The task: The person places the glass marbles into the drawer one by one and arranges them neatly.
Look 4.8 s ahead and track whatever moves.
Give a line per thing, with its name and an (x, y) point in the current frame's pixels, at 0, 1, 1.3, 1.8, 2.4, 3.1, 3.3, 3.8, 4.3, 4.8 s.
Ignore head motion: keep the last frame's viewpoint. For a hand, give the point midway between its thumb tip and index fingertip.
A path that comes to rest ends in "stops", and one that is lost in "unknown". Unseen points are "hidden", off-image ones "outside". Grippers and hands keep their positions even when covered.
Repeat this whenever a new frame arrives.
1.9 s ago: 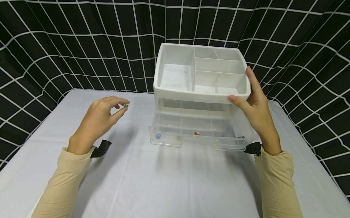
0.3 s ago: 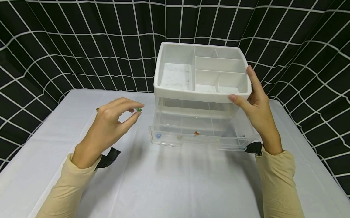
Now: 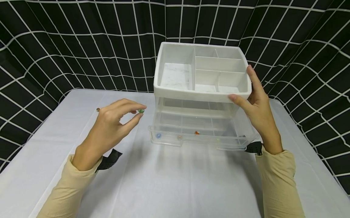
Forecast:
green glass marble: (141, 111) (149, 114) (153, 110) (164, 109) (172, 112) (175, 119) (175, 121) (175, 126) (166, 134) (166, 134)
left hand: (146, 112) (156, 115) (159, 112) (170, 111) (178, 114) (179, 123) (179, 125) (179, 125) (177, 115) (163, 106)

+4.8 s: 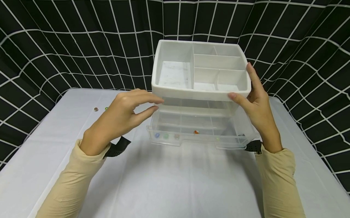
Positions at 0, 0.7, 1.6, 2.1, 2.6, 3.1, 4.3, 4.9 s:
left hand: (162, 106) (143, 103) (131, 98) (128, 95) (123, 95) (121, 95) (114, 100) (111, 104)

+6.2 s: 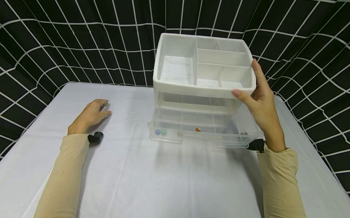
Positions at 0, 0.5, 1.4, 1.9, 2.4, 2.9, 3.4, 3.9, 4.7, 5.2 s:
yellow-green glass marble: (106, 104) (106, 106) (107, 110) (108, 111) (108, 110) (108, 108) (109, 106) (110, 102) (113, 98) (117, 96)
left hand: (112, 106) (112, 107) (112, 110) (112, 112) (112, 111) (112, 109) (114, 106) (116, 103) (119, 98) (121, 97)

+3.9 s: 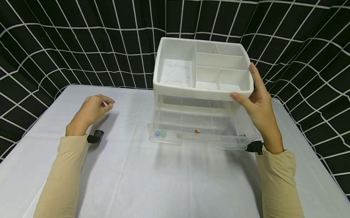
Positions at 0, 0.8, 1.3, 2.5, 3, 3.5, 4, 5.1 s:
yellow-green glass marble: (111, 104) (114, 100) (117, 98) (124, 95) (129, 95) (134, 98) (140, 101) (156, 108)
left hand: (116, 104) (119, 100) (122, 99) (129, 96) (134, 97) (139, 99) (144, 102) (161, 110)

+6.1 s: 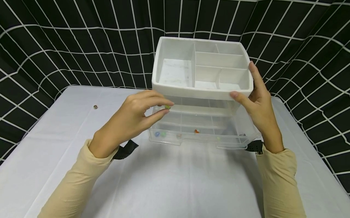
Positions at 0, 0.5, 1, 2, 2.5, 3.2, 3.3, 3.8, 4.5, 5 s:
yellow-green glass marble: (167, 107) (172, 113) (172, 118) (171, 130) (171, 136) stops
left hand: (172, 109) (178, 115) (177, 122) (179, 123) (169, 107) (151, 101) (149, 101) (142, 101) (133, 99) (125, 98)

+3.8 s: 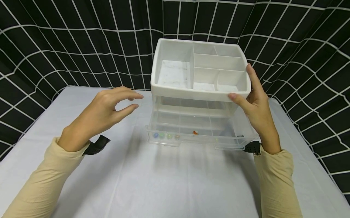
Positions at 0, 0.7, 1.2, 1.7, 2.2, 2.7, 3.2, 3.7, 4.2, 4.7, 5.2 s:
left hand: (141, 102) (131, 100) (124, 99) (120, 99) (116, 102) (112, 103) (108, 104) (103, 107) (100, 107) (98, 109) (99, 111)

